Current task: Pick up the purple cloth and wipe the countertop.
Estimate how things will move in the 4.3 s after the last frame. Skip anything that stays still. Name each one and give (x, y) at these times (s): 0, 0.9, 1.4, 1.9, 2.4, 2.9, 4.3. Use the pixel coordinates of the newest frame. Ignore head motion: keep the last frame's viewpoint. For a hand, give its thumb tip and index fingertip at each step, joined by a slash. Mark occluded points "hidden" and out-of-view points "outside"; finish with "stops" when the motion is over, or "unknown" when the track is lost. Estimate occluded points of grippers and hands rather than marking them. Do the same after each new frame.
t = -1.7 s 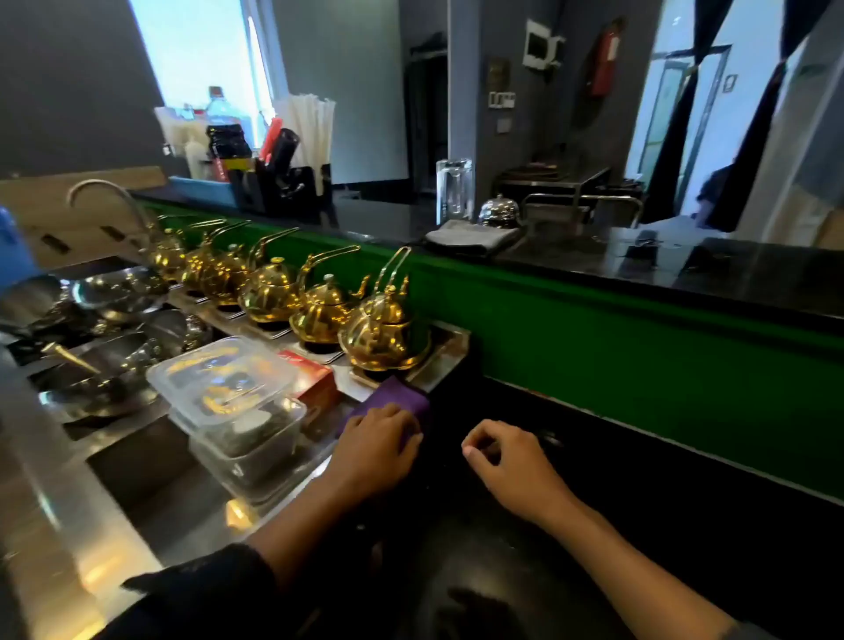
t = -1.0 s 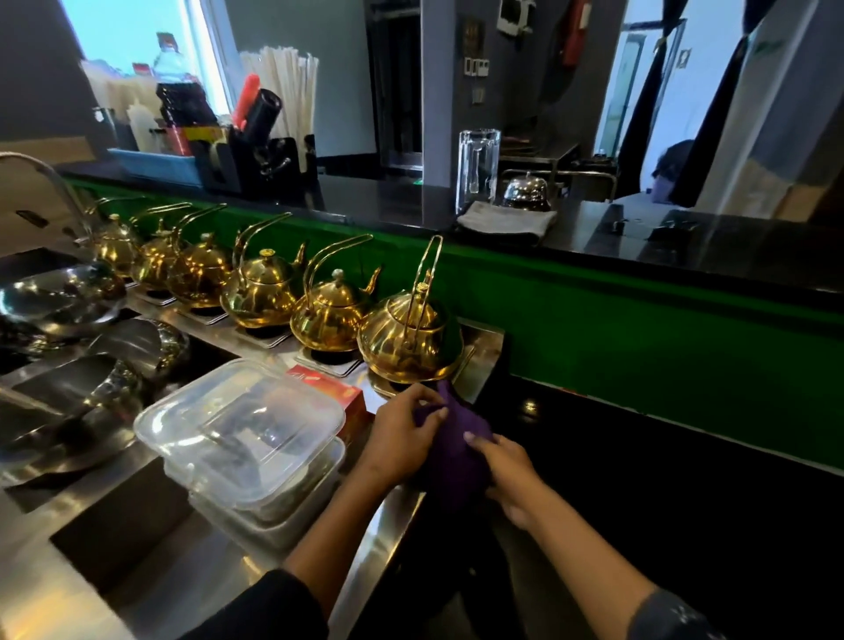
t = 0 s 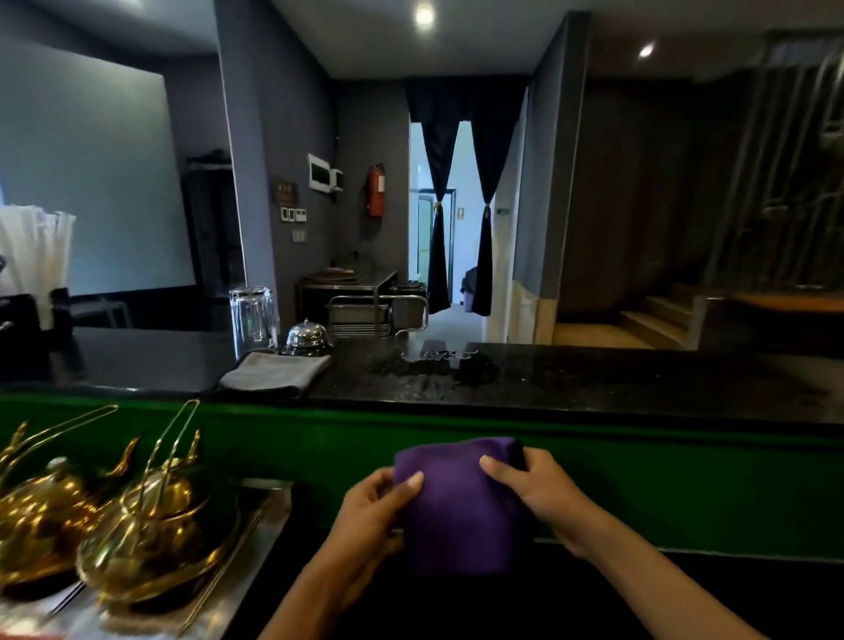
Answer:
purple cloth: (460, 505) (488, 357) (481, 364) (490, 375) (506, 379) (503, 378) (621, 392)
left hand: (427, 486)/(426, 483) (463, 335)/(456, 336) (394, 349)/(385, 349) (375, 358)/(370, 361) (373, 354)/(371, 361) (377, 355)/(371, 362) (504, 378)/(490, 362)
right hand: (479, 463)/(476, 464) (502, 339)/(507, 342) (461, 356)/(466, 343) (469, 374)/(471, 357) (476, 371)/(488, 354) (474, 371)/(481, 356) (593, 437)/(585, 374)

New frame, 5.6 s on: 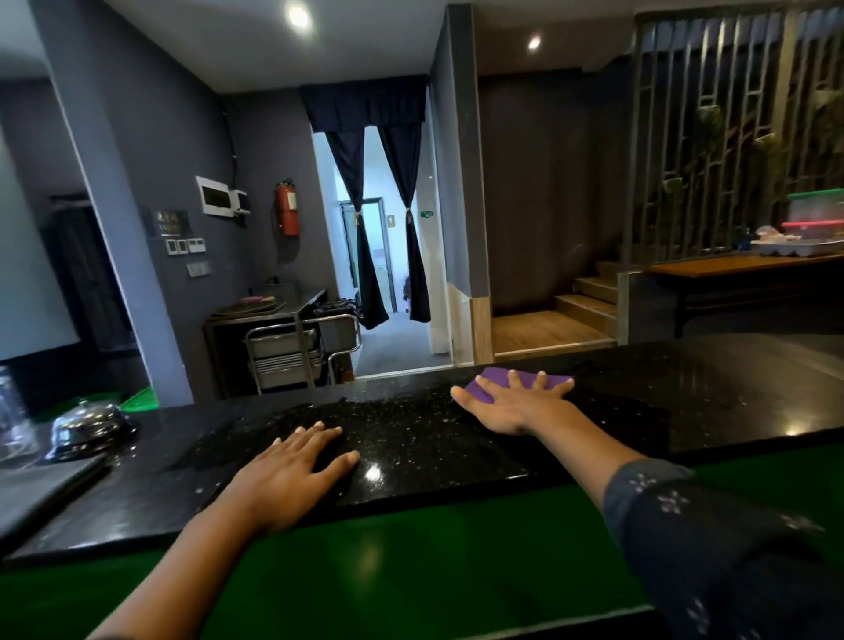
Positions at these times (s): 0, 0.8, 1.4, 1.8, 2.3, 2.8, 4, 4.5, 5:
purple cloth: (517, 388) (477, 390) (521, 435) (515, 405) (542, 400) (553, 376) (566, 433) (487, 436) (450, 398)
left hand: (353, 458)/(344, 419) (357, 456)/(344, 422) (354, 462)/(343, 428) (349, 454)/(337, 421) (423, 448)/(399, 415) (469, 440)/(439, 404) (464, 436)/(434, 406) (423, 418)/(417, 403) (212, 470)/(196, 440)
right hand: (451, 392)/(477, 378) (418, 401)/(439, 383) (480, 435)/(475, 419) (455, 407)/(478, 392) (494, 400)/(496, 389) (519, 373)/(515, 366) (540, 431)/(511, 416) (438, 438)/(442, 418) (387, 397)/(418, 387)

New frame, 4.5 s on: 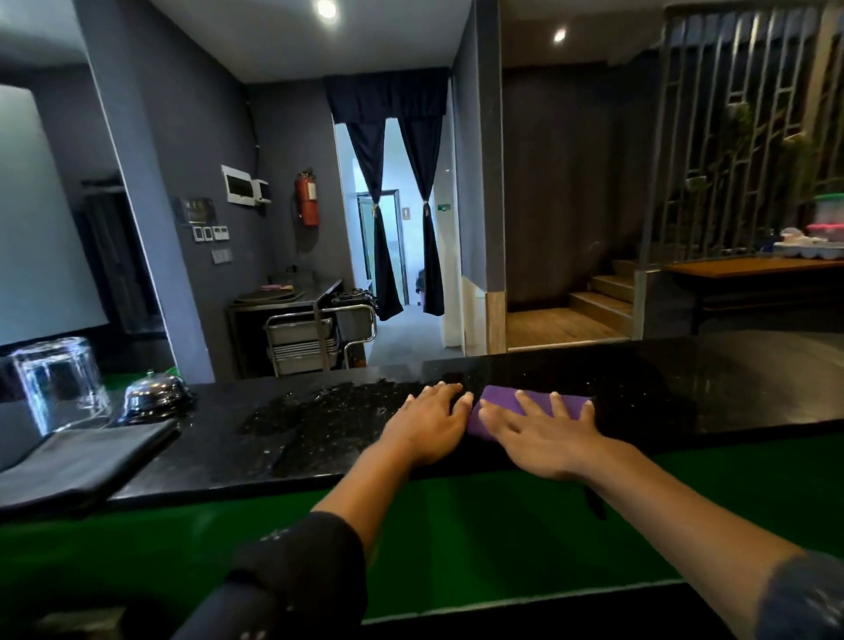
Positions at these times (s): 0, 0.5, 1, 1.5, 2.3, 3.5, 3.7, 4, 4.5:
purple cloth: (527, 413) (489, 379) (481, 373) (438, 377) (403, 410) (340, 403) (338, 392) (323, 423) (305, 444)
left hand: (468, 395)/(459, 383) (283, 433)/(261, 408) (286, 433)/(271, 407) (285, 436)/(277, 410) (283, 429)/(264, 411) (208, 433)/(207, 413) stops
right hand: (484, 412)/(484, 397) (433, 376)/(457, 369) (443, 363)/(460, 359) (406, 368)/(417, 364) (351, 409)/(378, 394) (308, 385)/(323, 387) (291, 385)/(316, 377) (283, 421)/(302, 405) (232, 466)/(282, 423)

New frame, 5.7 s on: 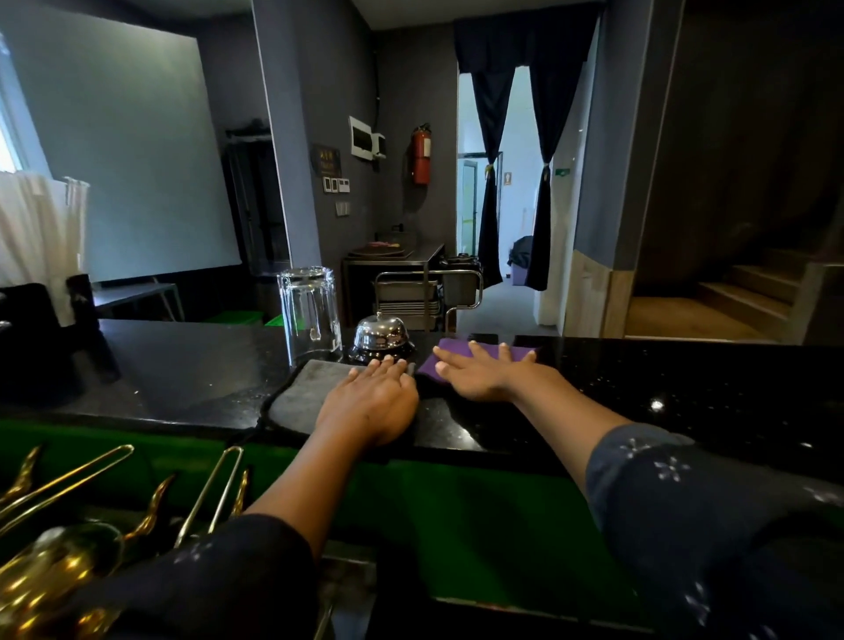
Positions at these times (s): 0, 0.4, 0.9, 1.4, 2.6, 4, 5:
purple cloth: (475, 360) (495, 389) (531, 404) (541, 402) (477, 362) (502, 371) (513, 362)
left hand: (409, 373)/(405, 354) (411, 372)/(404, 356) (410, 372)/(405, 357) (395, 374)/(391, 355) (396, 370)/(390, 353) (403, 373)/(393, 355) (480, 363)/(451, 347)
right hand: (436, 362)/(438, 346) (452, 393)/(448, 368) (482, 414)/(478, 381) (484, 409)/(486, 376) (442, 359)/(445, 343) (452, 368)/(471, 347) (461, 371)/(467, 340)

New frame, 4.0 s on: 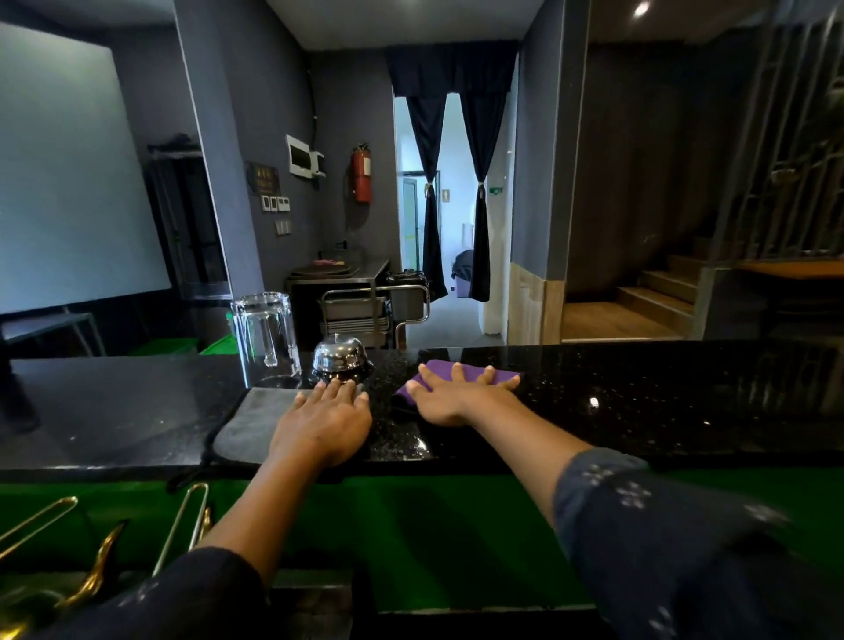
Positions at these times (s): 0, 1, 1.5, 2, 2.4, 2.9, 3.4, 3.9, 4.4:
purple cloth: (456, 381) (465, 372) (583, 356) (548, 415) (497, 373) (505, 352) (561, 388) (640, 368) (701, 386)
left hand: (364, 391)/(352, 374) (436, 376)/(407, 362) (428, 390)/(411, 370) (422, 393)/(410, 372) (424, 391)/(412, 371) (424, 391)/(413, 368) (430, 388)/(410, 369) (557, 395)/(525, 371) (559, 400)/(529, 375)
right hand: (410, 382)/(426, 361) (419, 384)/(421, 355) (537, 350)/(543, 338) (509, 417)/(494, 388) (457, 370)/(456, 351) (468, 347)/(470, 338) (519, 386)/(510, 366) (596, 366)/(590, 347) (658, 382)/(639, 363)

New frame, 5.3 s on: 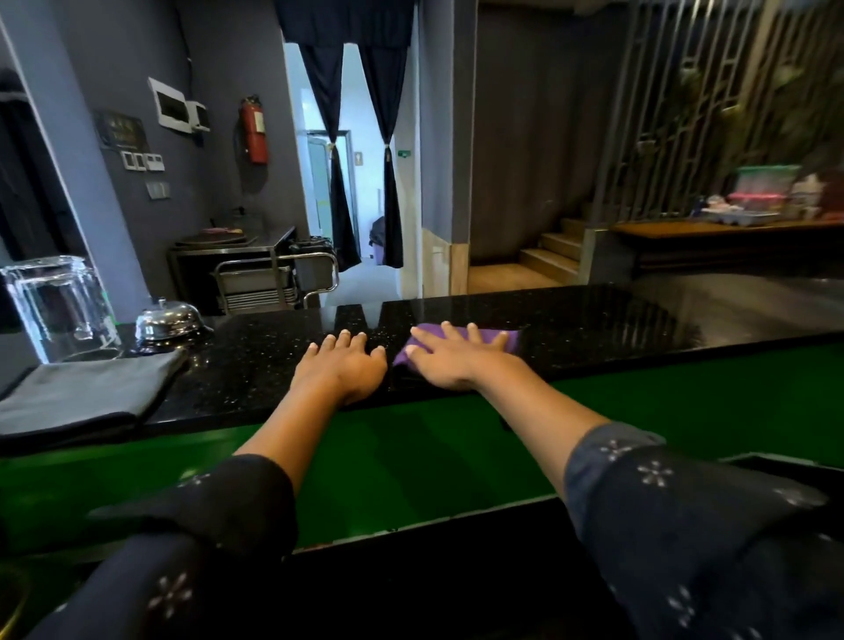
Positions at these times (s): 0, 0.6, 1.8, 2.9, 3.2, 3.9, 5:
purple cloth: (456, 344) (634, 322) (640, 328) (634, 335) (659, 326) (577, 319) (506, 333)
left hand: (380, 347)/(362, 329) (380, 349)/(363, 330) (542, 332)/(512, 314) (547, 331)/(517, 314) (543, 333)/(514, 316) (353, 350)/(341, 336) (349, 348)/(340, 335)
right hand: (409, 345)/(415, 325) (588, 319)/(589, 307) (609, 327)/(590, 309) (607, 340)/(579, 320) (627, 326)/(607, 311) (540, 317)/(536, 302) (451, 331)/(461, 314)

